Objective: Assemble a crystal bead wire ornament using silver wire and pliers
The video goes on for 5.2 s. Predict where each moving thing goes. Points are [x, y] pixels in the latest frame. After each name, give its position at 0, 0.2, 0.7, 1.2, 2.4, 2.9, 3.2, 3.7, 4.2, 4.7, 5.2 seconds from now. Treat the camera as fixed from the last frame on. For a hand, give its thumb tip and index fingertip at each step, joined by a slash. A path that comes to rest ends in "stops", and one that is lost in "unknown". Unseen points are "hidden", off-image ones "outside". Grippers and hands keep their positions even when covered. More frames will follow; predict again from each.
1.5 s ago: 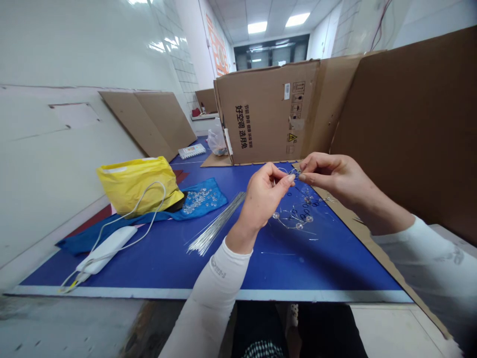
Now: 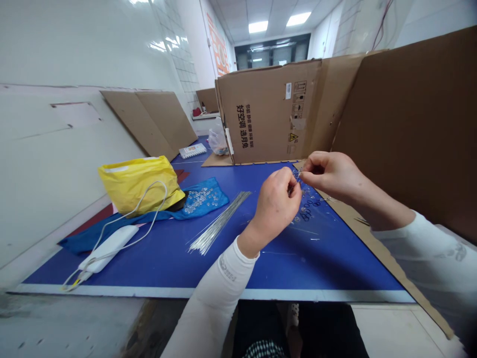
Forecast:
crystal bead and silver wire ornament: [301, 195] [303, 195] [300, 195] [301, 194] [298, 206] [294, 207] [292, 209] [291, 209] [295, 205] [292, 200] [294, 197]
left hand: [293, 184]/[293, 192] [292, 186]/[293, 192] [293, 181]/[298, 174] [294, 184]/[298, 177] [308, 181]/[304, 184] [301, 177]/[297, 179] [301, 178]/[293, 180] [300, 180]/[289, 183] [302, 180]/[294, 183] [288, 181]/[287, 173] [288, 182]/[288, 172]
right hand: [304, 176]/[307, 180] [306, 175]/[311, 180] [301, 172]/[309, 177] [304, 171]/[310, 175] [297, 172]/[305, 177] [296, 169]/[299, 175] [294, 174]/[295, 174] [294, 182]/[297, 183] [298, 180]/[302, 183] [298, 177]/[303, 178] [293, 175]/[301, 174]

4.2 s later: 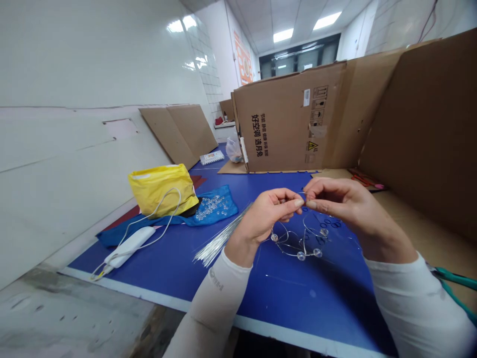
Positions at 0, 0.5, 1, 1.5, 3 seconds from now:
crystal bead and silver wire ornament: [301, 232] [299, 224] [302, 221] [297, 220] [293, 196]
left hand: [310, 203]/[303, 204] [296, 201]/[295, 192] [296, 201]/[297, 190] [297, 198]/[297, 194] [292, 191]/[294, 192]
right hand: [305, 203]/[312, 206] [307, 199]/[314, 199] [301, 194]/[311, 193] [297, 192]/[307, 196] [299, 194]/[295, 192]

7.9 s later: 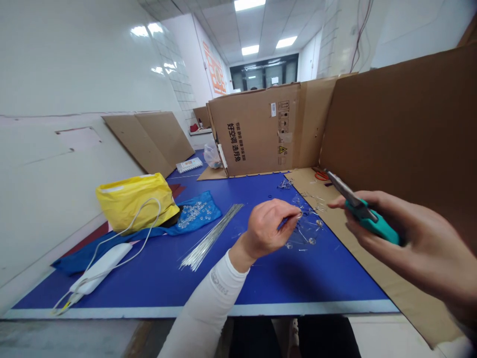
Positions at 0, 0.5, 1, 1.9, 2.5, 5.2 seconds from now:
green-handled needle-nose pliers: [361, 211] [323, 207] [332, 202] [327, 214] [328, 218] [350, 241]
right hand: [346, 222]/[341, 207] [312, 218]/[312, 218] [318, 213]/[319, 209] [305, 217]/[310, 229] [310, 220]/[311, 231] [343, 249]/[368, 259]

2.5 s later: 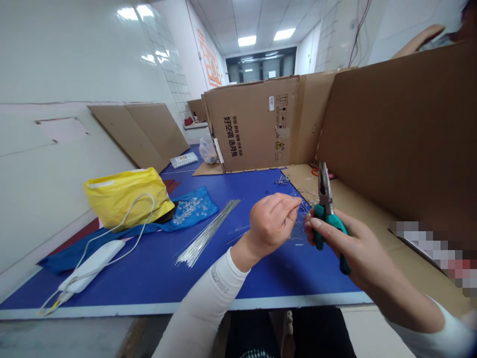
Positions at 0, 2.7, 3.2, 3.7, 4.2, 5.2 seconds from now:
green-handled needle-nose pliers: [327, 213] [346, 236] stops
right hand: [309, 216]/[309, 226] [340, 243]/[363, 253] [336, 245]/[363, 263] [338, 245]/[364, 262] [340, 246]/[368, 259] [339, 245]/[359, 256]

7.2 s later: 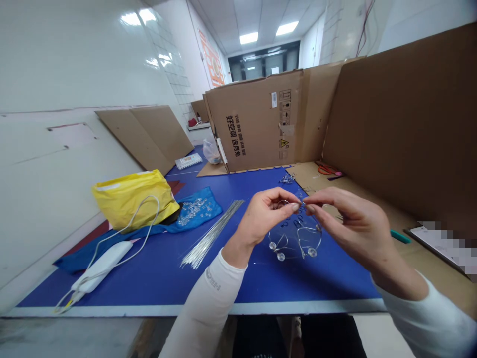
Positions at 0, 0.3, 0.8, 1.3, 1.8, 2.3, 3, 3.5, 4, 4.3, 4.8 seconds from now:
crystal bead and silver wire ornament: [296, 234] [279, 229] [268, 223] [269, 222] [270, 220] [269, 225] [270, 222] [269, 221] [271, 213] [269, 215] [271, 220]
left hand: [304, 206]/[298, 202] [277, 185]/[279, 192] [259, 179]/[263, 186] [264, 179]/[267, 181] [263, 178]/[263, 186] [261, 179]/[263, 186] [266, 179]/[266, 186] [274, 182]/[271, 193] stops
right hand: [311, 208]/[304, 203] [287, 190]/[284, 195] [274, 189]/[273, 193] [276, 187]/[276, 192] [278, 187]/[277, 191] [279, 189]/[278, 194] [280, 185]/[278, 187] [273, 192]/[275, 196] [276, 186]/[282, 196] [275, 187]/[281, 201] [274, 194]/[281, 201]

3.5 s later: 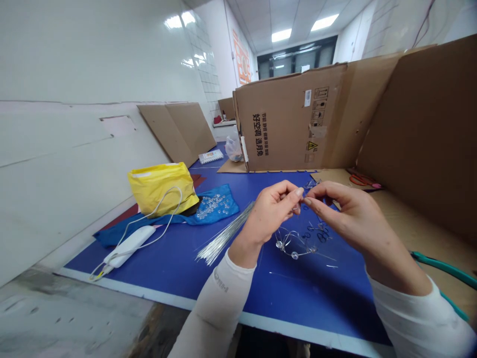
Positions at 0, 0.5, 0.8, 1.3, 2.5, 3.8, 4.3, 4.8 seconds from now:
crystal bead and silver wire ornament: [297, 232] [299, 223] [298, 225] [300, 231] [296, 229] [295, 224] [294, 220] [293, 220]
left hand: [309, 188]/[301, 201] [307, 193]/[302, 200] [306, 190]/[302, 199] [309, 192]/[302, 202] [312, 193]/[302, 202] [307, 196]/[301, 194] [307, 199]/[300, 193] [303, 199]/[303, 194]
right hand: [305, 199]/[305, 204] [309, 193]/[313, 205] [310, 194]/[313, 211] [307, 202]/[312, 211] [301, 202]/[304, 208] stops

